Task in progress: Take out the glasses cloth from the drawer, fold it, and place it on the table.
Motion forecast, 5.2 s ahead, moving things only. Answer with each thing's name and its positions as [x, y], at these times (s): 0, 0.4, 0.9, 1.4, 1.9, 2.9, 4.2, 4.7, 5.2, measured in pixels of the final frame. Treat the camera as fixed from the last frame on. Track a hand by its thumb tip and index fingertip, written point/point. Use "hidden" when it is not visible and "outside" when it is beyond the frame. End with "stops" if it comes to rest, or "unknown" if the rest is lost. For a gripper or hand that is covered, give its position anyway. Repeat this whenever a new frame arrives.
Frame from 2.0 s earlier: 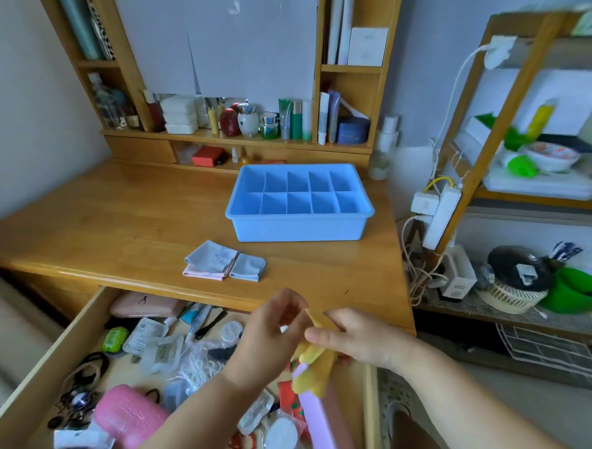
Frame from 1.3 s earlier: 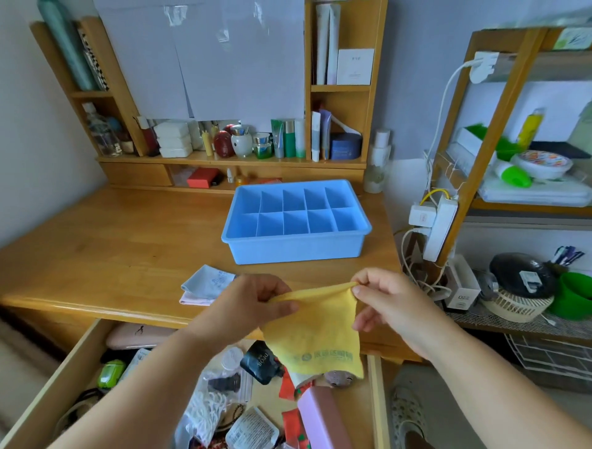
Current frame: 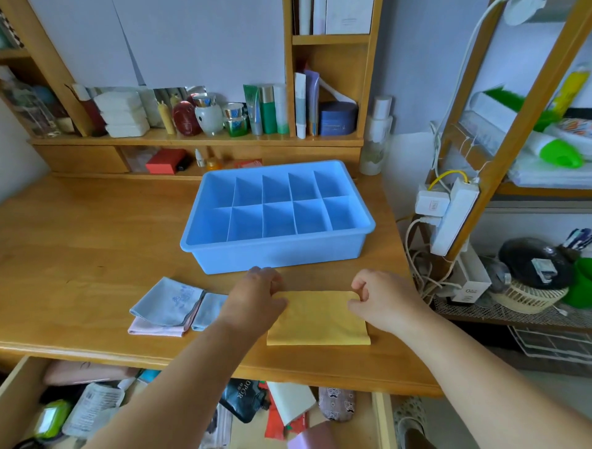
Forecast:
yellow glasses cloth: [318, 318] [320, 312] [333, 334] [334, 335] [340, 320] [167, 289] [160, 300] stops
lilac triangular glasses case: [313, 439] [313, 439] [313, 439] [313, 439] [313, 439] [313, 439] outside outside [91, 400]
left hand: [282, 297]/[282, 286] [279, 294]/[279, 290] [282, 318]/[278, 302] [290, 319]/[304, 312] [352, 346]/[334, 281] [135, 292]/[151, 267] outside outside outside/[56, 427]
right hand: [348, 299]/[351, 290] [360, 301]/[353, 293] [368, 307]/[361, 313] [367, 307]/[360, 315] [340, 312]/[333, 328] [181, 292]/[197, 258] outside outside outside/[64, 382]

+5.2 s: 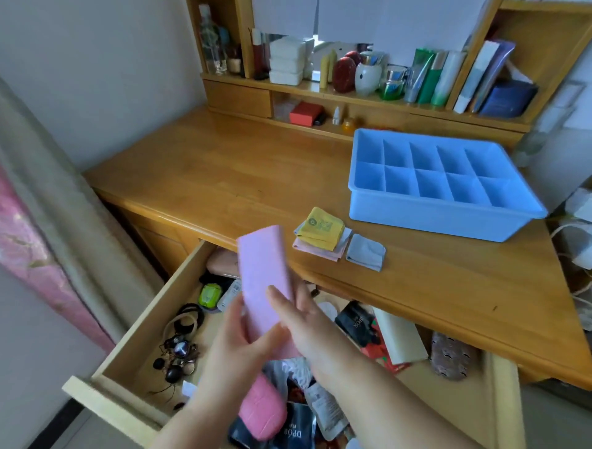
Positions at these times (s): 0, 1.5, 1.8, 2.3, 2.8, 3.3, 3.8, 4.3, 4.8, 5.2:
lilac triangular glasses case: [265, 287] [224, 187] stops
cream glasses case: [400, 336] [308, 328] [258, 246] [257, 195] [240, 189] stops
brown patterned glasses case: [450, 356] [450, 356] [450, 356] [444, 346] [370, 377] [280, 212] [253, 186] stops
beige-pink glasses case: [223, 263] [223, 263] [223, 263] [223, 263] [223, 263] [223, 263] [250, 271] [188, 282] [204, 182] [200, 179]
bright pink glasses case: [260, 403] [260, 403] [260, 403] [260, 403] [260, 403] [260, 403] [260, 403] [230, 383] [289, 203] [281, 194]
left hand: [291, 327]/[269, 292] [312, 383]/[304, 339] [248, 281]/[247, 242] [241, 212]/[240, 190] [312, 369]/[305, 349] [228, 310]/[231, 293] [230, 277]/[235, 247] [181, 319]/[181, 258] [200, 186]/[189, 179] [203, 182]/[190, 178]
right hand: [261, 293]/[274, 263] [281, 353]/[284, 341] [335, 362]/[338, 341] [427, 345]/[446, 347] [356, 437]/[369, 356] [258, 198]/[278, 199] [250, 344]/[245, 326] [238, 394]/[253, 335] [275, 204]/[293, 193] [260, 190]/[289, 185]

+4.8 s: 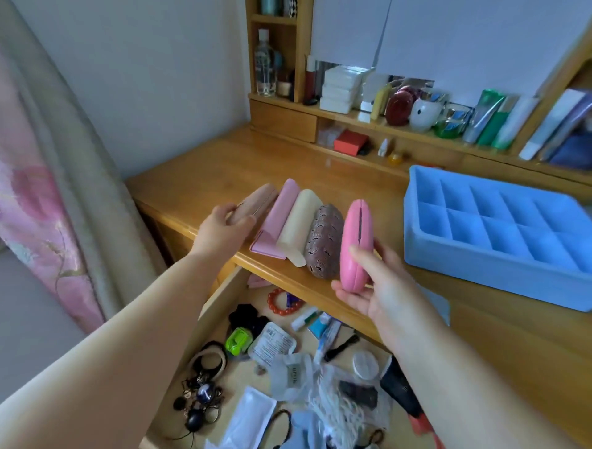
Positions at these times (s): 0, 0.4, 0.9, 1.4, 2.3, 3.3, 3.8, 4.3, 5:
beige-pink glasses case: [253, 206] [248, 203] [235, 201] stops
bright pink glasses case: [356, 245] [331, 228] [347, 233] stops
grey-blue glasses cloth: [303, 431] [303, 431] [303, 431] outside outside [544, 380] [513, 366] [556, 408] [571, 441]
left hand: [250, 212]/[237, 201] [252, 206]/[236, 200] [232, 232]/[220, 215] outside/[288, 443] outside [517, 366]/[522, 384] [481, 330]/[474, 323] [524, 364]/[530, 370] [551, 422]/[552, 437]
right hand: [343, 246]/[357, 233] [313, 222]/[340, 218] [322, 266]/[327, 242] outside outside outside [556, 359]/[560, 351] outside outside/[586, 423]

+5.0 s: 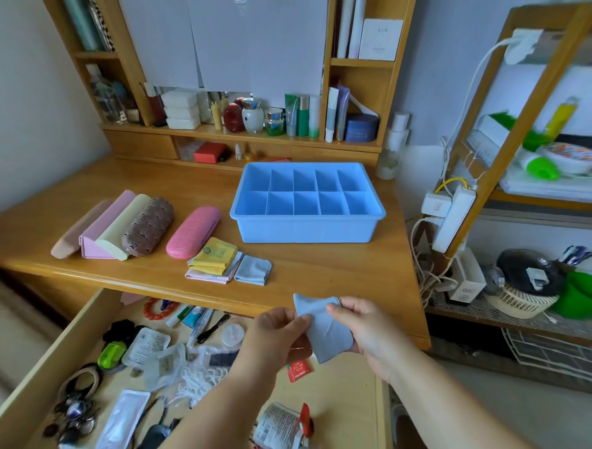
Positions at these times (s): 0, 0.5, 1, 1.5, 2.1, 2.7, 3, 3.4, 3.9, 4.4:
grey-blue glasses cloth: [323, 327] [320, 328] [258, 272] [249, 268] stops
flat brown box: [250, 310] [250, 310] [250, 310] [250, 310] [250, 310] [250, 310] [237, 316] [220, 359] [227, 372] [227, 372]
black-and-white patterned small pack: [309, 341] [309, 341] [309, 341] [309, 341] [283, 361] hidden hidden hidden hidden hidden
left hand: [307, 319]/[305, 328] [302, 317]/[310, 318] [247, 281]/[254, 270] [187, 342]/[201, 335] [65, 429]/[79, 415] [59, 424]/[74, 411] [63, 431]/[75, 413] [41, 429]/[55, 407] [36, 427]/[45, 403] [29, 421]/[43, 403]
right hand: [322, 307]/[315, 310] [323, 319]/[335, 319] [270, 270]/[278, 249] [266, 354]/[262, 354] [254, 411]/[253, 383] [247, 347]/[252, 329] [211, 310]/[244, 293] [187, 337]/[198, 308] [160, 327]/[168, 299] [121, 317]/[127, 293]

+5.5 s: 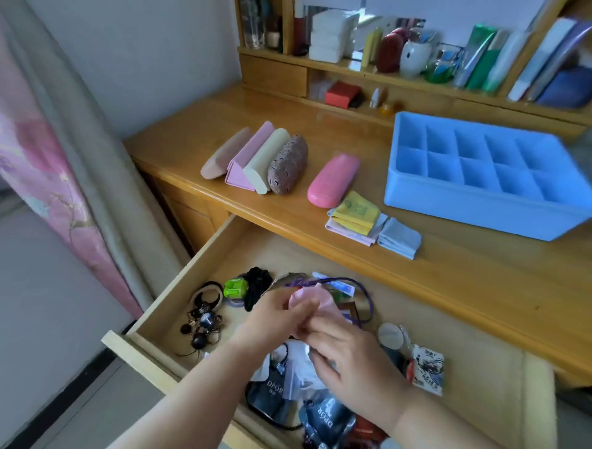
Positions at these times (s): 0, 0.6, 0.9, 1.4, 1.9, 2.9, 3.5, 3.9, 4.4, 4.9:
pink glasses cloth: [314, 303] [452, 315] [534, 348] [541, 299] [558, 241] [490, 286] [501, 287] [515, 306] [473, 291] [512, 303]
left hand: [313, 299]/[309, 315] [480, 299]/[487, 322] [545, 291]/[551, 305] [521, 251]/[547, 265] [563, 245]/[579, 252] [466, 249]/[468, 256] [472, 255]/[481, 248] [578, 252]/outside [454, 257]/[481, 257] [564, 283]/[583, 261]
right hand: [312, 347]/[292, 338] [489, 332]/[500, 278] [585, 316]/outside outside outside [562, 278]/[572, 289] [588, 288]/[582, 275] outside/[569, 340] [564, 294]/[558, 281] [569, 298]/[565, 272]

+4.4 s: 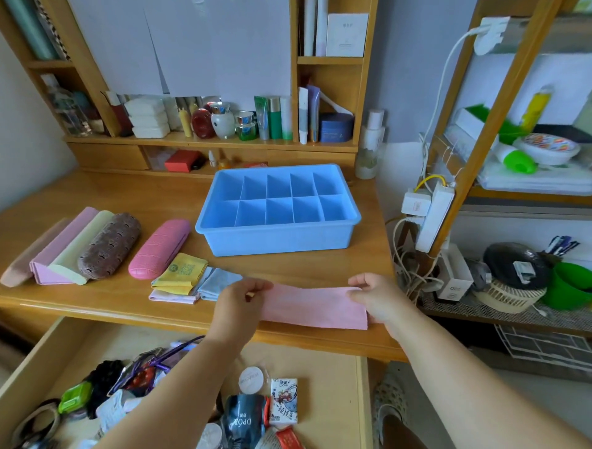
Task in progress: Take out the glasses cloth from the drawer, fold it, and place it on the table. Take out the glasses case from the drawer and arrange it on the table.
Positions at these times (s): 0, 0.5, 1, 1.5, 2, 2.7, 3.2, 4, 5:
pink glasses cloth: [313, 306] [345, 303] [338, 297] [316, 303] [270, 324] [174, 261] [170, 275] stops
blue divided organizer box: [278, 208] [278, 208] [278, 208] [278, 208] [278, 208] [278, 208] [278, 208] [331, 267] [337, 258]
left hand: [258, 291]/[275, 284] [329, 287]/[339, 264] [368, 314]/[359, 263] [290, 293]/[282, 277] [251, 326]/[254, 284] [169, 288]/[158, 263] [205, 256]/[201, 223] [250, 304]/[249, 294] outside
right hand: [348, 291]/[346, 281] [354, 292]/[352, 271] [351, 283]/[349, 270] [328, 289]/[320, 263] [276, 318]/[270, 323] [188, 251]/[186, 224] [326, 235]/[328, 209] [407, 335]/[418, 333] [288, 412]/[283, 360]

